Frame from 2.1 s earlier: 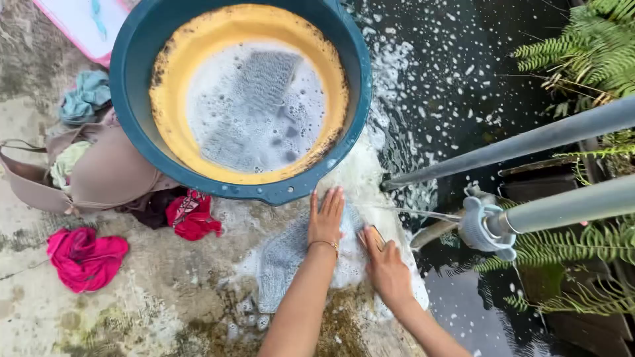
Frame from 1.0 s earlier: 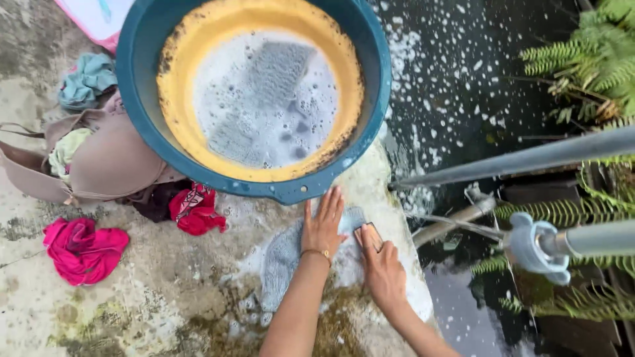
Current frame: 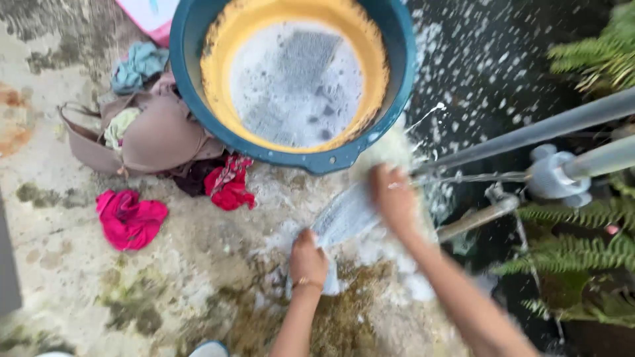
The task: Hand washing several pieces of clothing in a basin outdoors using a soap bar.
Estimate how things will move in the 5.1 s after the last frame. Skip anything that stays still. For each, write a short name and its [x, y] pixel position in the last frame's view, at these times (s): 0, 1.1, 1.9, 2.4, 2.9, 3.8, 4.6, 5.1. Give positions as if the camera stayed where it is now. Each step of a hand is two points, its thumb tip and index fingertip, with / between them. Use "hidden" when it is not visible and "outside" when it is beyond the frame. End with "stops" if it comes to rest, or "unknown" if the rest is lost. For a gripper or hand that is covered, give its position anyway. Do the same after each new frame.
light blue-gray cloth pad: [342, 218] [342, 229] [356, 221] [396, 183] [418, 162] [409, 165] [435, 151] [423, 158]
wooden scrub brush: [382, 180] [376, 193] [407, 180] [450, 272] stops
left hand: [318, 245]/[309, 231] [320, 259]/[314, 250] [330, 265]/[325, 252] [389, 191]/[382, 176] [439, 152]/[442, 135] [409, 135]/[437, 147] [402, 122]/[422, 131] [410, 123]/[417, 119]
right hand: [381, 189]/[385, 170] [373, 201]/[373, 187] [389, 184]/[399, 173] [371, 218]/[396, 159] [400, 189]/[394, 185] [433, 166]/[434, 161] [442, 143]/[444, 141] [475, 146]/[468, 136]

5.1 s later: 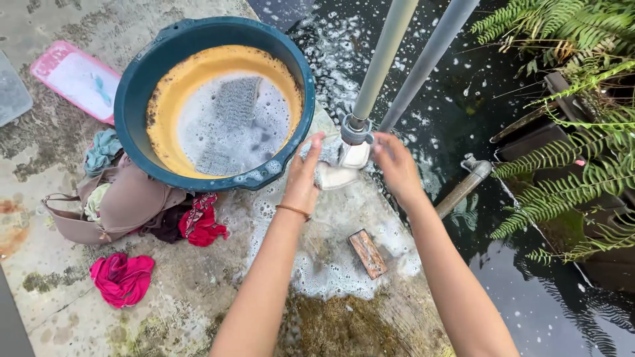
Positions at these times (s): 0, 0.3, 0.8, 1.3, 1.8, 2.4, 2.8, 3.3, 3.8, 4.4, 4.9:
light blue-gray cloth pad: [339, 165] [349, 167] [352, 171] [357, 173] [352, 165] [352, 165] [360, 156] [363, 172] [373, 179] [380, 169] [350, 173]
left hand: [312, 140]/[325, 135] [337, 146]/[335, 132] [346, 174]/[348, 168] [341, 130]/[367, 115] [338, 114]/[352, 113] [334, 134]/[364, 129] [342, 133]/[359, 130] [348, 134]/[342, 136] [353, 193]/[359, 182] [346, 183]/[335, 182] [345, 152]/[364, 146]
right hand: [378, 144]/[374, 137] [351, 155]/[355, 143] [398, 136]/[379, 136] [341, 180]/[340, 168] [342, 181]/[345, 168] [336, 160]/[341, 152] [353, 119]/[353, 134] [382, 178]/[374, 168] [411, 150]/[405, 144] [415, 143]/[411, 139] [360, 176]/[360, 173]

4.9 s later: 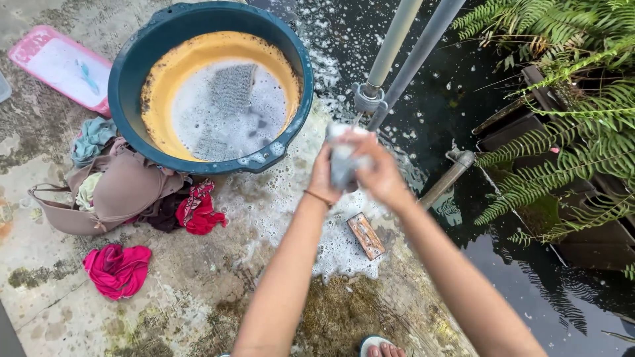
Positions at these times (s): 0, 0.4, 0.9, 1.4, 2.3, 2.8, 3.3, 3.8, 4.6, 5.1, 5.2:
light blue-gray cloth pad: [344, 159] [349, 146] [338, 159] [356, 139] [369, 147] [363, 157] [347, 198] [320, 206] [308, 217] [310, 216] [312, 212]
wooden scrub brush: [366, 236] [366, 236] [366, 236] [366, 236] [366, 236] [366, 236] [366, 236] [374, 222] [316, 193] [337, 178] [305, 225]
left hand: [339, 139]/[357, 134] [334, 137]/[355, 135] [327, 127]/[352, 135] [329, 124]/[347, 122] [337, 155]/[334, 132] [350, 141]/[360, 153] [305, 209]/[307, 196] [265, 231]/[271, 225] [279, 257]/[279, 250] [283, 257]/[283, 259] [281, 262]/[279, 261]
right hand: [355, 160]/[355, 157] [335, 133]/[341, 142] [323, 160]/[332, 157] [345, 129]/[342, 123] [418, 111]/[394, 120] [361, 111]/[354, 125] [383, 155]/[397, 158] [370, 230]/[373, 204] [317, 199]/[313, 189] [334, 201]/[334, 175] [329, 214]/[328, 187]

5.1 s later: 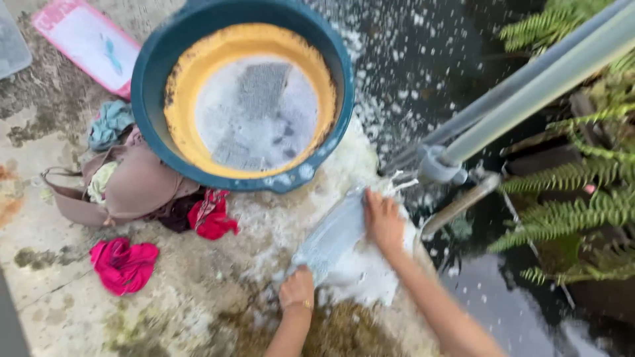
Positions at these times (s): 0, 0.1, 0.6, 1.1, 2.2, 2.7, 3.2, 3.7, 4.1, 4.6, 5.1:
light blue-gray cloth pad: [332, 236] [334, 232] [334, 234] [331, 240] [341, 226] [358, 208] [351, 249] [330, 264] [327, 267] [328, 249] [323, 260]
wooden scrub brush: [375, 210] [333, 256] [379, 222] [361, 200] [366, 254] [412, 248] [395, 214] [353, 217] [345, 220] [329, 275] [339, 230]
left hand: [301, 277]/[301, 279] [299, 282]/[296, 280] [304, 275]/[303, 276] [304, 285]/[299, 285] [312, 254]/[324, 230] [366, 273]/[325, 187] [332, 273]/[330, 271] [297, 323]/[300, 288] [300, 321]/[307, 283] [300, 317]/[305, 282] [293, 313]/[304, 278]
right hand: [362, 227]/[365, 199] [355, 238]/[357, 210] [373, 223]/[368, 209] [355, 201]/[351, 181] [348, 272]/[321, 224] [409, 215]/[382, 212] [385, 189]/[388, 199] [344, 211]/[351, 188] [336, 217]/[347, 192] [340, 243]/[346, 232] [333, 237]/[328, 219]

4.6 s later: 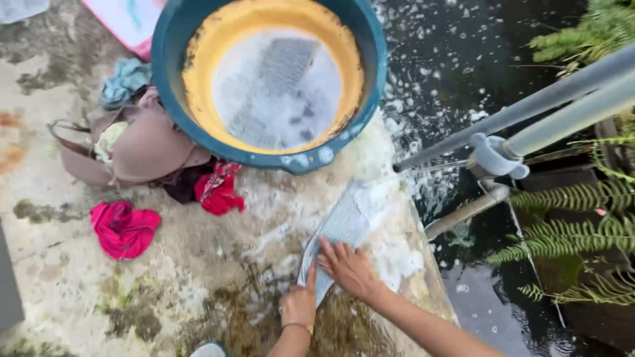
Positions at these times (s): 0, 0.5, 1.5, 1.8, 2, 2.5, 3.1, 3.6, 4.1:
light blue-gray cloth pad: [337, 236] [331, 246] [366, 241] [407, 210] [416, 198] [403, 212] [424, 179] [429, 182] [431, 196]
wooden scrub brush: [335, 262] [351, 219] [377, 266] [379, 285] stops
left hand: [301, 299]/[311, 265] [294, 294]/[310, 261] [332, 260]/[338, 232] [386, 222]/[396, 194] [412, 220]/[396, 166] [415, 215]/[422, 205] [421, 193]/[443, 167] [433, 157]/[451, 162] [437, 162]/[447, 176]
right hand: [352, 232]/[360, 221] [346, 225]/[343, 206] [373, 268]/[391, 242] [422, 183]/[412, 164] [434, 161]/[417, 147] [426, 218]/[434, 162] [423, 193]/[419, 196] [409, 171]/[452, 160] [423, 184]/[439, 178]

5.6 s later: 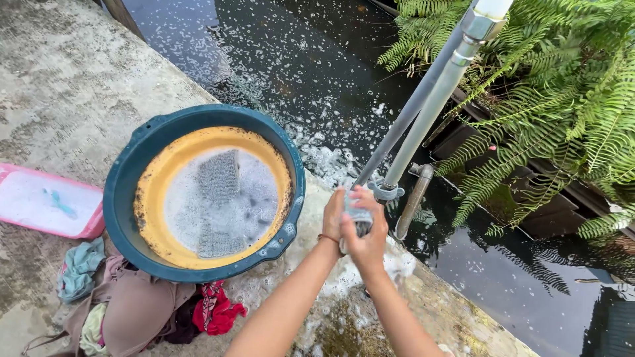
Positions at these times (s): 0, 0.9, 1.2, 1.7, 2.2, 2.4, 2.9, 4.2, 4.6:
light blue-gray cloth pad: [357, 211] [376, 208] [373, 209] [350, 207] [362, 199] [358, 185] [273, 176] [225, 194] [224, 192]
wooden scrub brush: [382, 295] [382, 295] [382, 295] [382, 295] [382, 295] [382, 295] [385, 290] [353, 211] [357, 214]
left hand: [341, 189]/[356, 191] [347, 184]/[350, 188] [353, 193]/[362, 199] [339, 186]/[338, 188] [338, 175]/[362, 185] [335, 176]/[361, 179] [266, 164]/[246, 169] [220, 184]/[198, 194] [219, 182]/[199, 192]
right hand: [344, 213]/[353, 205] [388, 215]/[389, 200] [361, 203]/[374, 193] [355, 181]/[352, 179] [349, 188]/[351, 191] [352, 175]/[348, 179] [384, 307]/[394, 277] [367, 209]/[345, 182] [370, 215]/[347, 187]

